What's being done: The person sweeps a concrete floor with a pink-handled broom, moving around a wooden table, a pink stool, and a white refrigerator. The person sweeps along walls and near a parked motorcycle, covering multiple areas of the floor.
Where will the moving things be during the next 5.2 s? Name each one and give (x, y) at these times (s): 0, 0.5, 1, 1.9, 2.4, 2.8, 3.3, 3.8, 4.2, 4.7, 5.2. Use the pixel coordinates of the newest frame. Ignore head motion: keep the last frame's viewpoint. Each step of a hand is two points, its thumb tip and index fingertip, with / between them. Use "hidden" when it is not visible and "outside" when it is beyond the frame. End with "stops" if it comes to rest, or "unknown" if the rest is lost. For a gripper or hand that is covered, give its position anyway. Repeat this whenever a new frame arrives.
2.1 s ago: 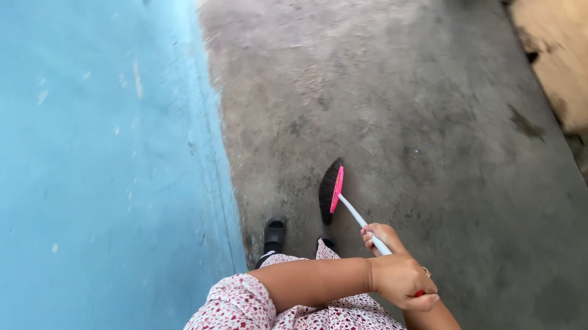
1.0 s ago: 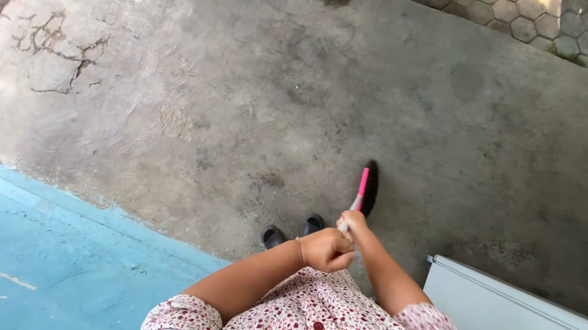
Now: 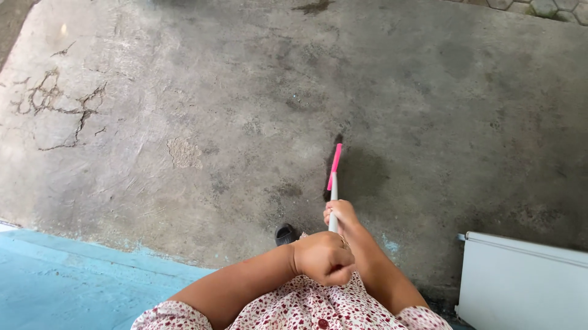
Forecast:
pink broom with white handle: (334, 187) (357, 203) (304, 191) (352, 185) (341, 168) (393, 160) (329, 144) (383, 117) (340, 117) (355, 88) (377, 93)
left hand: (349, 267)/(336, 270) (354, 266)/(339, 269) (347, 270)/(332, 271) (354, 241)/(340, 247) (387, 247)/(372, 249) (393, 229)/(380, 231) (377, 209)/(363, 212) (397, 185)/(385, 186) (374, 156)/(360, 160) (397, 150)/(386, 154) (389, 128)/(374, 130)
right hand: (326, 206)/(332, 206) (345, 219)/(351, 220) (308, 211)/(309, 211) (338, 205)/(342, 204) (339, 191)/(342, 191) (377, 187)/(380, 185) (329, 170)/(331, 169) (372, 149)/(375, 147) (338, 148)/(339, 145) (355, 126)/(357, 125) (365, 130)/(364, 128)

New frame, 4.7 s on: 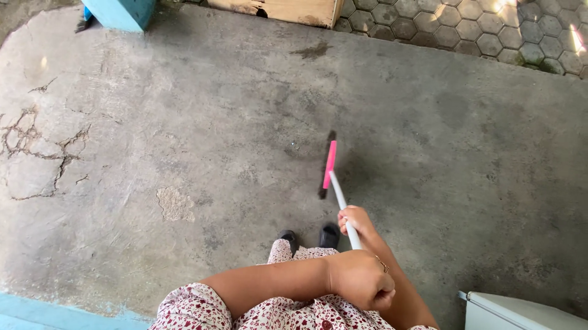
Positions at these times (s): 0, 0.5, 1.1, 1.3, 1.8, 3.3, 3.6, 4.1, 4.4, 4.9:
pink broom with white handle: (338, 191) (361, 190) (331, 182) (362, 175) (330, 184) (300, 187) (342, 169) (349, 177) (319, 177) (373, 150)
left hand: (387, 294)/(375, 294) (376, 254)/(360, 256) (400, 261)/(385, 263) (400, 262)/(382, 264) (366, 244)/(350, 248) (370, 245)/(354, 251) (398, 251)/(384, 252) (380, 235)/(367, 239) (385, 226)/(369, 232) (419, 221)/(405, 225)
right hand: (340, 216)/(342, 215) (351, 214)/(350, 213) (336, 208)/(338, 206) (356, 204)/(360, 200) (330, 207)/(329, 206) (309, 206)/(310, 204) (343, 196)/(346, 192) (345, 201)/(346, 200) (326, 194)/(326, 193) (369, 179)/(371, 176)

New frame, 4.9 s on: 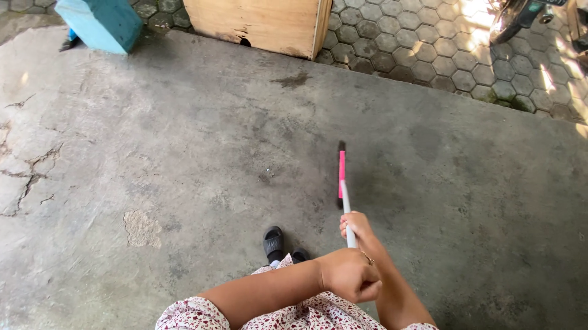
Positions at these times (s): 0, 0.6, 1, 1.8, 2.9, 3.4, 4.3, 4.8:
pink broom with white handle: (345, 197) (306, 203) (347, 180) (324, 185) (320, 181) (362, 158) (338, 153) (372, 159)
left hand: (375, 284)/(362, 286) (356, 262)/(339, 266) (386, 259)/(368, 261) (383, 229)/(365, 237) (383, 229)/(366, 236) (396, 229)/(379, 234) (408, 222)/(391, 223) (382, 204)/(367, 210)
right hand: (343, 222)/(345, 219) (312, 222)/(313, 221) (344, 207)/(346, 206) (328, 206)/(327, 205) (324, 203)/(324, 201) (358, 191)/(357, 189) (342, 185)/(343, 183) (360, 187)/(357, 185)

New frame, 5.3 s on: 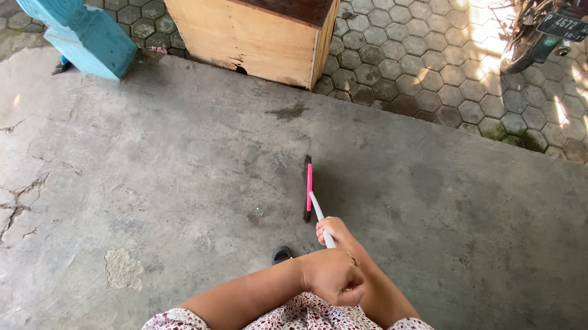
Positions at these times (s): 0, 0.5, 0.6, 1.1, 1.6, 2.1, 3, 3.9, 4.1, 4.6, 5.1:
pink broom with white handle: (316, 206) (365, 187) (364, 192) (328, 197) (370, 169) (337, 195) (366, 173) (351, 147) (374, 139) (335, 158) (364, 125)
left hand: (358, 290)/(340, 289) (361, 254)/(349, 258) (361, 250)/(348, 253) (380, 240)/(365, 244) (415, 244)/(401, 249) (383, 248)/(372, 254) (375, 231)/(362, 235) (410, 198)/(395, 203) (413, 186)/(400, 190) (406, 165)/(397, 172) (431, 160)/(420, 169)
right hand: (319, 228)/(320, 225) (353, 212)/(349, 210) (352, 214)/(348, 212) (326, 216)/(326, 214) (361, 197)/(363, 195) (335, 218)/(337, 216) (355, 199)/(351, 198) (351, 174)/(351, 174) (367, 168)/(367, 168) (339, 180)/(340, 177) (364, 155)/(366, 153)

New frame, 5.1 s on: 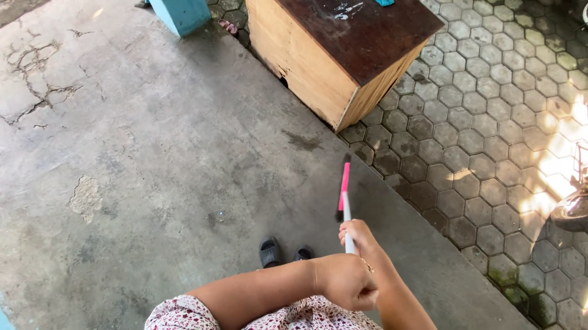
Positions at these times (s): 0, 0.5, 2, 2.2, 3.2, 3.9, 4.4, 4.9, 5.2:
pink broom with white handle: (346, 206) (311, 213) (317, 172) (326, 159) (306, 150) (349, 126) (291, 134) (327, 109) (314, 131)
left hand: (370, 296)/(354, 297) (328, 273)/(312, 276) (369, 193)/(355, 200) (389, 191)/(375, 199) (355, 172)/(342, 177) (355, 157)/(347, 164) (340, 149)/(331, 155) (350, 141)/(341, 149) (336, 150)/(328, 157)
right hand: (341, 229)/(344, 229) (310, 232)/(314, 230) (321, 187)/(322, 186) (332, 181)/(333, 183) (311, 173)/(313, 172) (344, 157)/(343, 155) (299, 159)/(300, 157) (330, 142)/(330, 141) (318, 160)/(318, 158)

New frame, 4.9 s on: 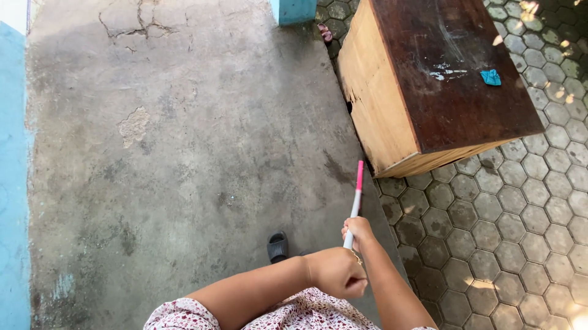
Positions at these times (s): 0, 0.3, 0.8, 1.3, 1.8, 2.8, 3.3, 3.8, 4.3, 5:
pink broom with white handle: (356, 203) (333, 214) (312, 195) (359, 196) (314, 185) (311, 184) (355, 161) (300, 185) (336, 147) (303, 169)
left hand: (359, 283)/(344, 285) (339, 277)/(326, 280) (361, 260)/(344, 263) (361, 248)/(347, 251) (371, 234)/(358, 237) (375, 224)/(363, 228) (385, 218)/(377, 221) (359, 216)/(348, 221) (393, 199)/(380, 205) (359, 195)/(350, 199)
right hand: (346, 225)/(347, 225) (326, 232)/(328, 231) (318, 211)/(317, 213) (347, 216)/(348, 214) (317, 203)/(317, 204) (315, 201)/(316, 201) (353, 187)/(349, 186) (306, 201)/(306, 200) (340, 173)/(340, 173) (311, 187)/(310, 187)

